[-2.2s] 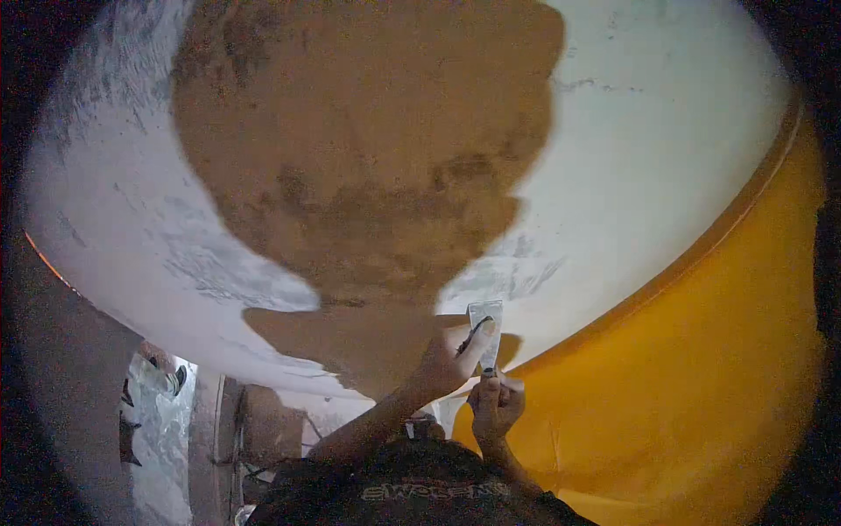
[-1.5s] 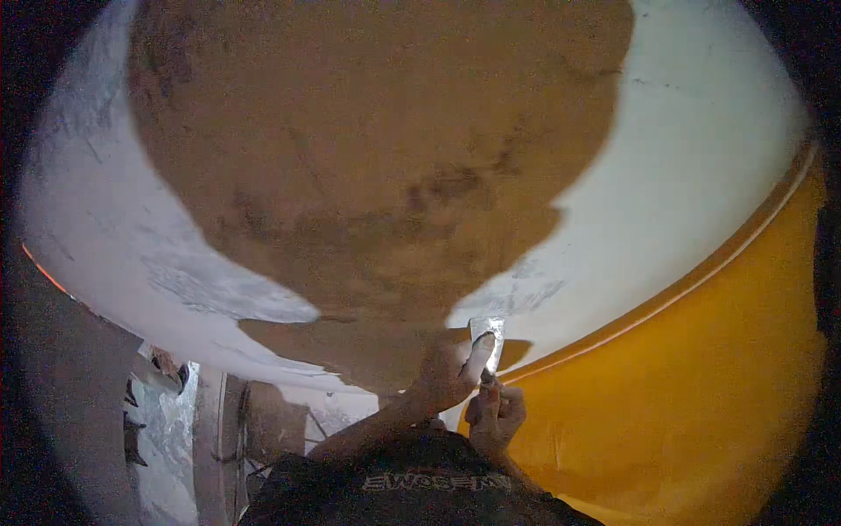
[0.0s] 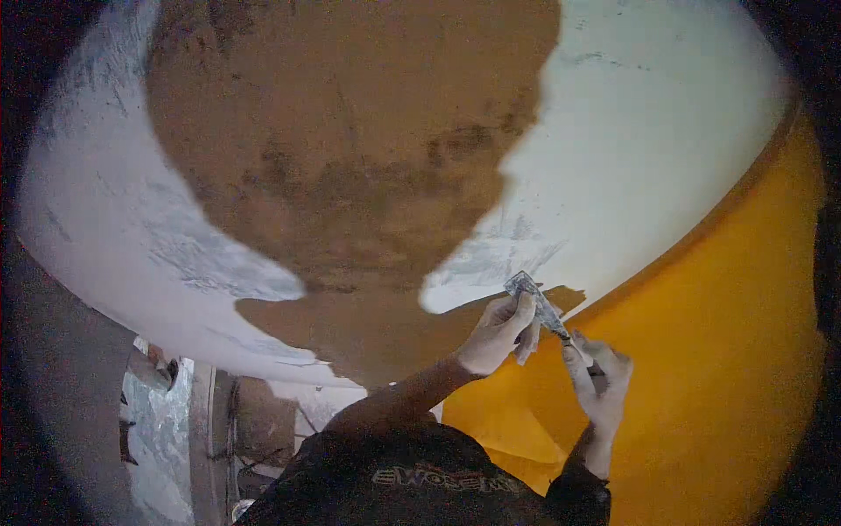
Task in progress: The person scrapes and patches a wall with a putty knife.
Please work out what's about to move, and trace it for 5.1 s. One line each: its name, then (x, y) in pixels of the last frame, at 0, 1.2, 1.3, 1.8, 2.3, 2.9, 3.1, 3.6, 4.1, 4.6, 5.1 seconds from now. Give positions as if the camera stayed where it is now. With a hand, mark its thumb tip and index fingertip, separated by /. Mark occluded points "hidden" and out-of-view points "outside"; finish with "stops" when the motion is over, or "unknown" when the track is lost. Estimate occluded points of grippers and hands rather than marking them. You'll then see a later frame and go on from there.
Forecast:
metal putty knife: (555, 325) (554, 322) (552, 323) (551, 319) (564, 322) (565, 321) (541, 317) (559, 321) (546, 314) (532, 317) (529, 319)
left hand: (528, 296)/(542, 325) (527, 297)/(527, 326) (526, 298)/(525, 328) (519, 290)/(520, 333) (531, 292)/(560, 326) (528, 293)/(560, 317) (506, 291)/(540, 315) (524, 287)/(542, 322) (515, 287)/(535, 320) (497, 287)/(506, 324) (496, 291)/(504, 328)
right hand: (565, 352)/(571, 343) (567, 349)/(571, 352) (564, 352)/(570, 355) (568, 346)/(572, 346) (582, 358)/(589, 356) (584, 348)/(590, 348) (566, 347)/(572, 344) (579, 348)/(587, 346) (570, 345)/(581, 346) (557, 348)/(565, 345) (556, 347)/(564, 343)

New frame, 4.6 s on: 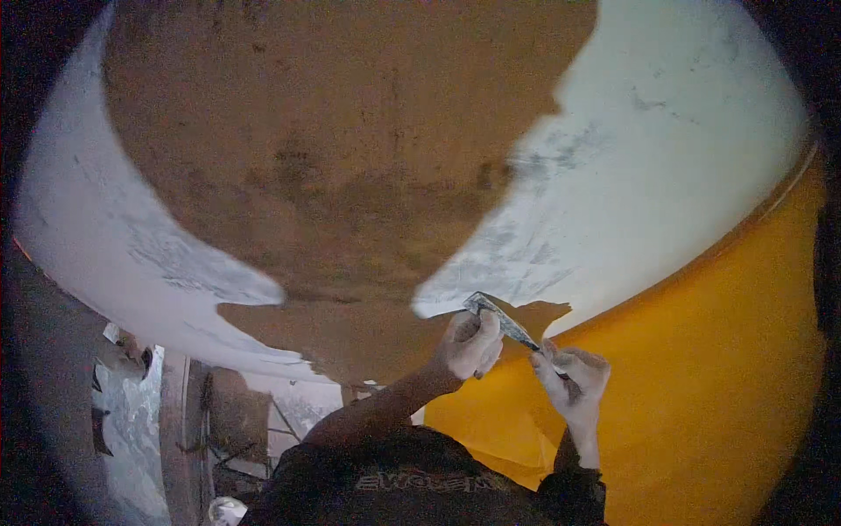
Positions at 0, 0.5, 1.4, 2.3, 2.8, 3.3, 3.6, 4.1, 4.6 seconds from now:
metal putty knife: (520, 335) (518, 337) (540, 344) (546, 341) (539, 339) (533, 337) (514, 333) (504, 330) (503, 332)
left hand: (493, 309)/(498, 340) (492, 312)/(497, 343) (519, 317)/(518, 347) (522, 314)/(522, 345) (514, 315)/(515, 343) (510, 315)/(509, 343) (488, 310)/(497, 337) (473, 308)/(482, 337) (471, 307)/(479, 338)
right hand: (540, 361)/(547, 359) (540, 361)/(547, 358) (549, 367)/(557, 364) (554, 367)/(562, 368) (548, 362)/(557, 363) (539, 363)/(550, 358) (529, 359)/(540, 359) (515, 357)/(525, 351) (515, 360)/(521, 355)

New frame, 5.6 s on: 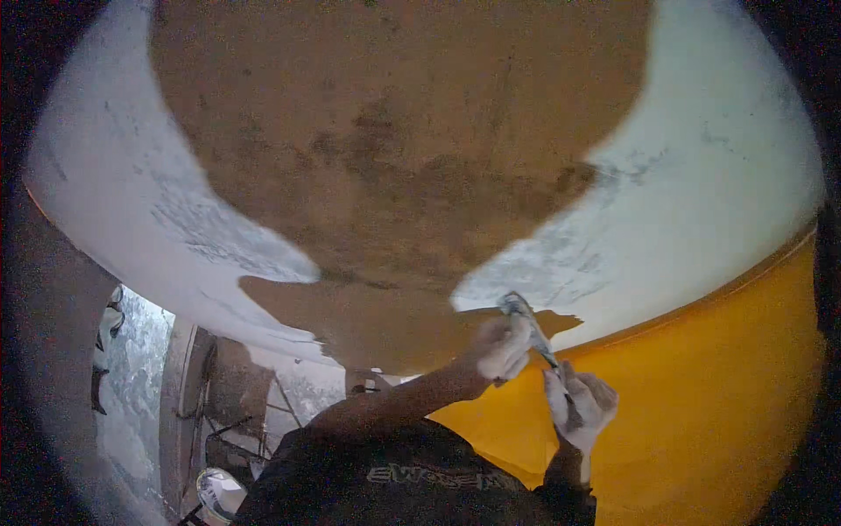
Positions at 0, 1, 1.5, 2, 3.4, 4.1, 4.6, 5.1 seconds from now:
metal putty knife: (543, 347) (549, 345) (552, 348) (548, 348) (584, 350) (523, 345) (530, 349) (517, 332)
left hand: (516, 317)/(522, 346) (530, 317)/(525, 348) (534, 318)/(527, 349) (524, 316)/(525, 350) (564, 321)/(561, 351) (517, 316)/(514, 349) (523, 316)/(519, 352) (505, 302)/(507, 336)
right hand: (549, 375)/(559, 370) (557, 371)/(569, 384) (556, 375)/(568, 377) (550, 377)/(563, 378) (580, 380)/(593, 377) (541, 378)/(551, 375) (550, 384)/(558, 384) (537, 360)/(554, 372)

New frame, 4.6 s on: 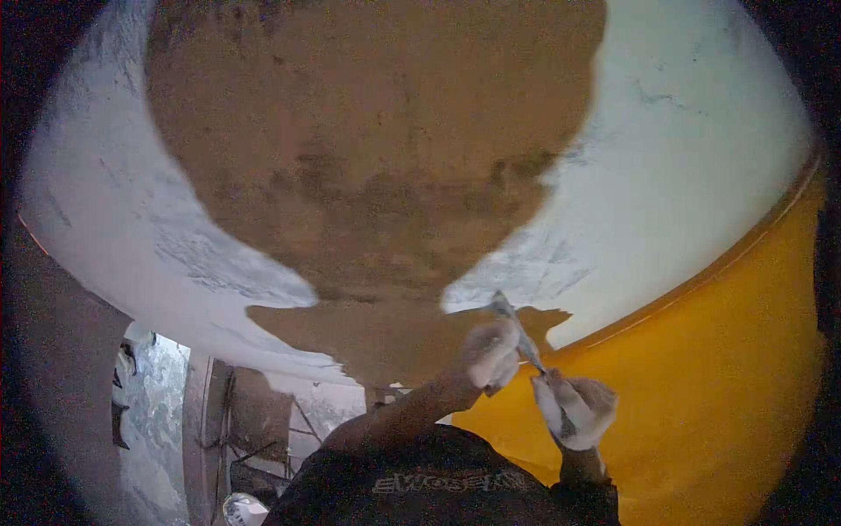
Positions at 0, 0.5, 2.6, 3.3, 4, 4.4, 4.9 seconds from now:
metal putty knife: (528, 350) (515, 336) (512, 349) (503, 338) (491, 345) (520, 342) (542, 356)
left hand: (517, 321)/(518, 354) (501, 310)/(506, 341) (503, 313)/(506, 335) (498, 308)/(496, 333) (495, 316)/(481, 331) (414, 311)/(390, 265) (460, 360)/(487, 329)
right hand: (551, 381)/(558, 380) (537, 360)/(553, 370) (514, 370)/(519, 368) (505, 364)/(509, 369) (494, 368)/(495, 369) (515, 373)/(514, 363) (533, 386)/(527, 377)

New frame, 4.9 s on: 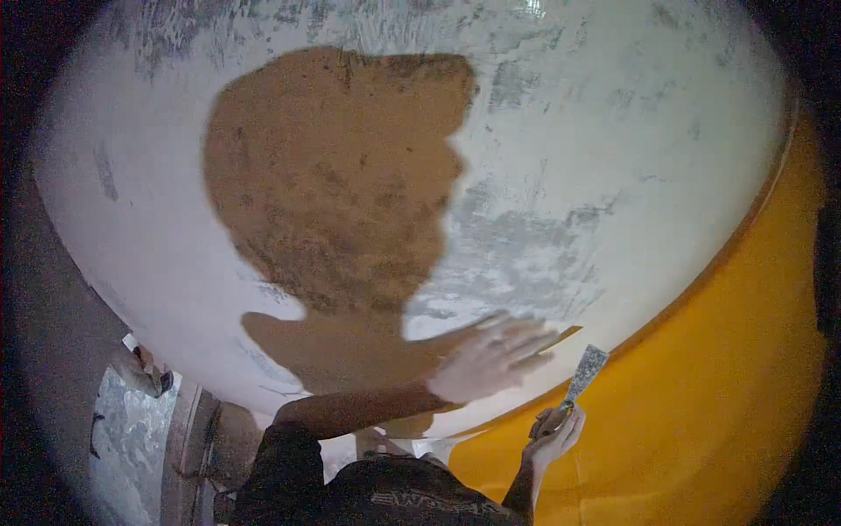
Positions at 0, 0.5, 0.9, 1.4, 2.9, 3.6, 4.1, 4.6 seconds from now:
metal putty knife: (580, 383) (571, 388) (570, 392) (574, 393) (573, 383) (574, 365) (585, 369) (599, 363)
left hand: (512, 388)/(540, 357) (501, 424)/(504, 413) (545, 358)/(565, 314) (555, 367)/(577, 326) (540, 357)/(556, 326) (580, 373)/(576, 364) (591, 340)/(579, 362) (605, 334)/(600, 352)
right hand: (573, 410)/(565, 403) (568, 417)/(565, 408) (562, 416)/(566, 406) (566, 417)/(571, 409) (569, 407)/(584, 398) (570, 392)/(580, 380) (588, 392)/(585, 391) (599, 390)/(598, 393)

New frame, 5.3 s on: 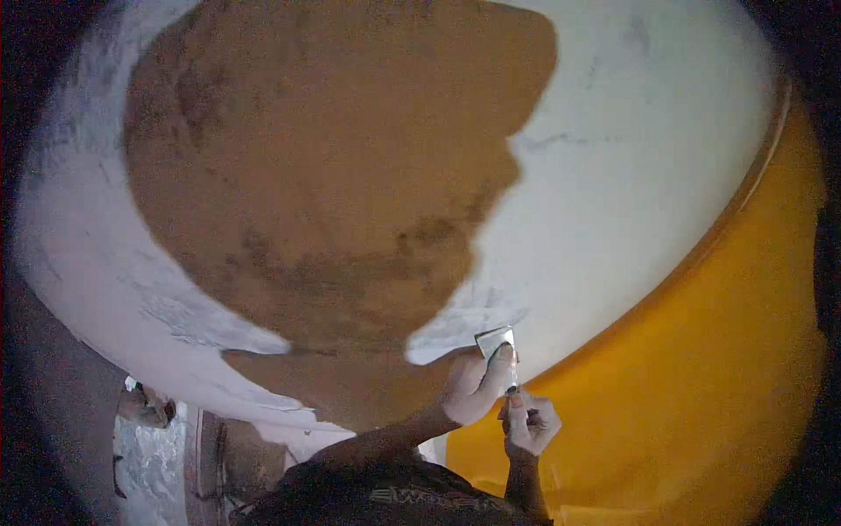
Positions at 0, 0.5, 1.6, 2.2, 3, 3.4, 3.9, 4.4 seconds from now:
metal putty knife: (510, 377) (516, 383) (502, 381) (502, 380) (495, 359) (481, 379) (493, 361) (482, 374)
left hand: (507, 351)/(508, 361) (516, 353)/(514, 372) (507, 346)/(508, 352) (500, 344)/(499, 362) (486, 340)/(486, 357) (477, 344)/(483, 355) (484, 346)/(484, 352) (481, 337)/(484, 352)
right hand: (518, 398)/(518, 406) (527, 407)/(525, 414) (515, 398)/(513, 410) (509, 402)/(509, 408) (505, 393)/(502, 408) stops

